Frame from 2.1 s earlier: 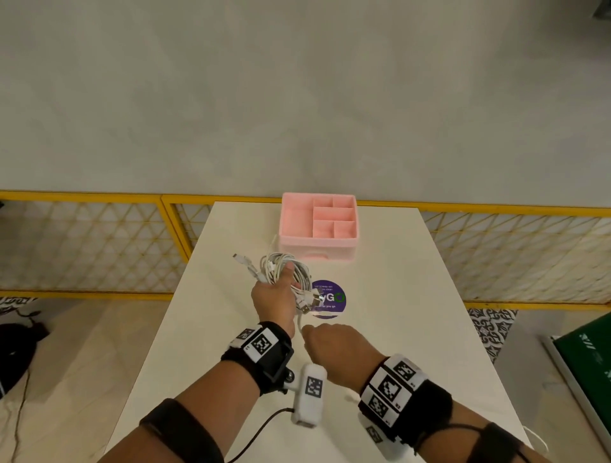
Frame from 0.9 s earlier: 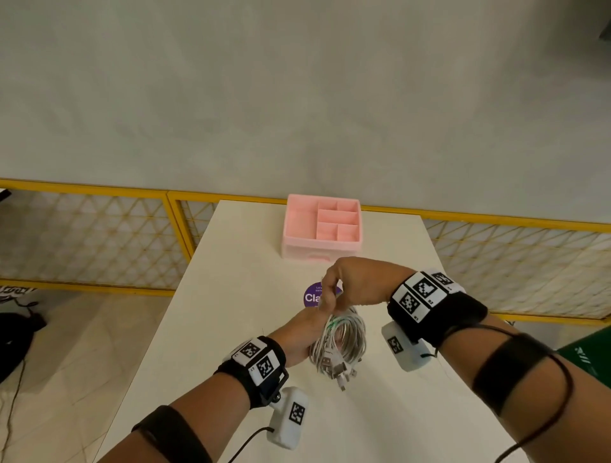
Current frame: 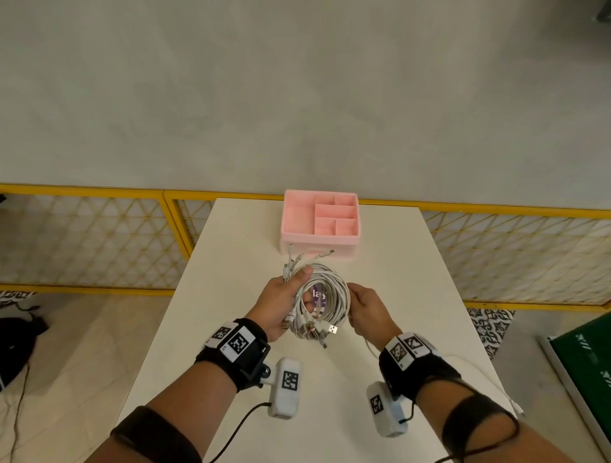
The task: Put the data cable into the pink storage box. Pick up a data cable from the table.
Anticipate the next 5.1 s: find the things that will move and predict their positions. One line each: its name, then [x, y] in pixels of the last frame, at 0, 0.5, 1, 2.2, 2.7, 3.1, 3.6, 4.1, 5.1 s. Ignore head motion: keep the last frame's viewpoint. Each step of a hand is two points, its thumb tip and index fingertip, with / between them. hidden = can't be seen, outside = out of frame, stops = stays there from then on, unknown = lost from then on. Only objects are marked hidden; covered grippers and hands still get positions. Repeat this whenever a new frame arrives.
coiled bundle of white data cables: [317, 301] [298, 279] [302, 282] [303, 299] [297, 283] [296, 282] [305, 311] [323, 315] [322, 311]
left hand: [311, 269]/[316, 285] [282, 248]/[290, 272] [298, 264]/[307, 296] [277, 257]/[290, 290] [280, 253]/[282, 285] [278, 250]/[285, 282] [295, 262]/[299, 296] [326, 287]/[322, 303] [320, 296]/[318, 295]
right hand: [347, 289]/[332, 296] [314, 335]/[307, 336] [305, 314]/[310, 320] [329, 281]/[328, 282] [281, 332]/[294, 341] [267, 369]/[287, 355] [301, 286]/[308, 293] [325, 270]/[321, 273] [324, 280]/[315, 294]

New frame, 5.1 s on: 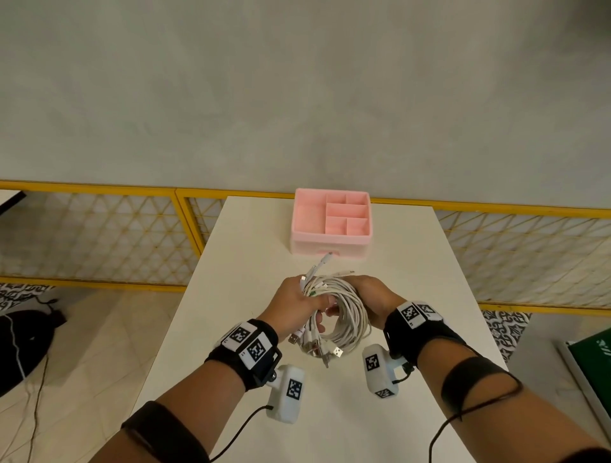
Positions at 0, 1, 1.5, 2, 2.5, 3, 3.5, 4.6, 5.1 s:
coiled bundle of white data cables: [333, 313] [294, 279] [284, 271] [292, 275] [320, 329] [336, 342] [337, 319] [315, 321] [303, 336]
left hand: [331, 298]/[328, 296] [282, 267]/[258, 269] [272, 260]/[248, 266] [291, 279]/[287, 277] [305, 288]/[318, 289] [331, 296]/[336, 303] [335, 310]/[325, 297] [305, 304]/[307, 302] [291, 322]/[292, 313]
right hand: [335, 281]/[325, 295] [325, 330]/[324, 331] [296, 322]/[301, 321] [290, 320]/[301, 320] [299, 316]/[312, 304] [309, 331]/[306, 296] [333, 304]/[339, 294] [314, 304]/[320, 251] [306, 311]/[301, 304]

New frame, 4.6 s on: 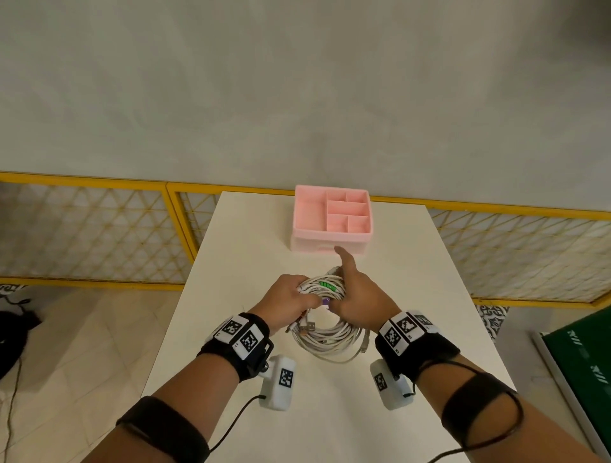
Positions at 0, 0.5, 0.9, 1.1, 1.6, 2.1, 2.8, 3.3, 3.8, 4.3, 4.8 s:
coiled bundle of white data cables: [327, 319] [319, 335] [303, 336] [294, 318] [307, 322] [314, 297] [288, 288] [289, 284] [289, 280] [297, 277] [326, 269]
clear plastic drawer of the pink box: [329, 245] [329, 245] [329, 245] [329, 245] [329, 245] [329, 245] [331, 247] [331, 259] [330, 261] [328, 267] [329, 267]
left hand: [318, 302]/[318, 300] [304, 320]/[303, 311] [285, 307]/[294, 300] [285, 308]/[288, 301] [302, 305]/[304, 305] [312, 282]/[312, 285] [287, 275]/[283, 280] [286, 272]/[281, 276] [288, 266]/[283, 271] [295, 264]/[292, 266] [325, 255]/[322, 255]
right hand: [326, 302]/[330, 248] [318, 309]/[312, 302] [292, 305]/[284, 299] [283, 292]/[279, 274] [305, 306]/[306, 284] [321, 265]/[317, 268] [328, 245]/[327, 248] [328, 266]/[326, 269] [362, 249]/[369, 248] [370, 271]/[369, 278] [354, 226]/[355, 225]

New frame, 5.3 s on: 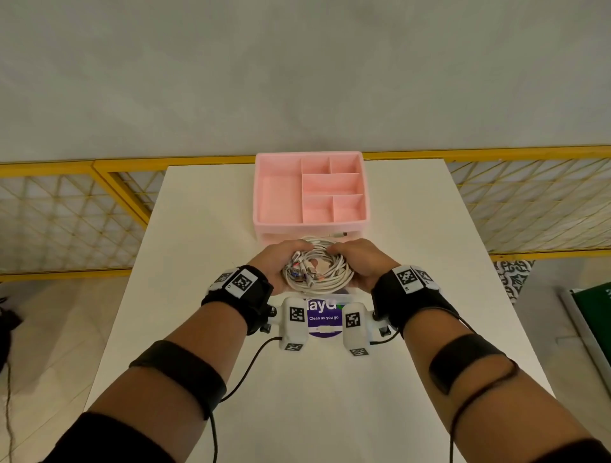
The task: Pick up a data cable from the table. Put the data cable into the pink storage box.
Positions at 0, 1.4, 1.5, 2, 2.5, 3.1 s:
left hand: [315, 251]/[321, 258] [302, 273]/[296, 249] [301, 274]/[297, 250] [260, 285]/[248, 282] [284, 276]/[288, 272] unknown
right hand: [329, 251]/[324, 257] [321, 256]/[333, 238] [315, 270]/[325, 242] stops

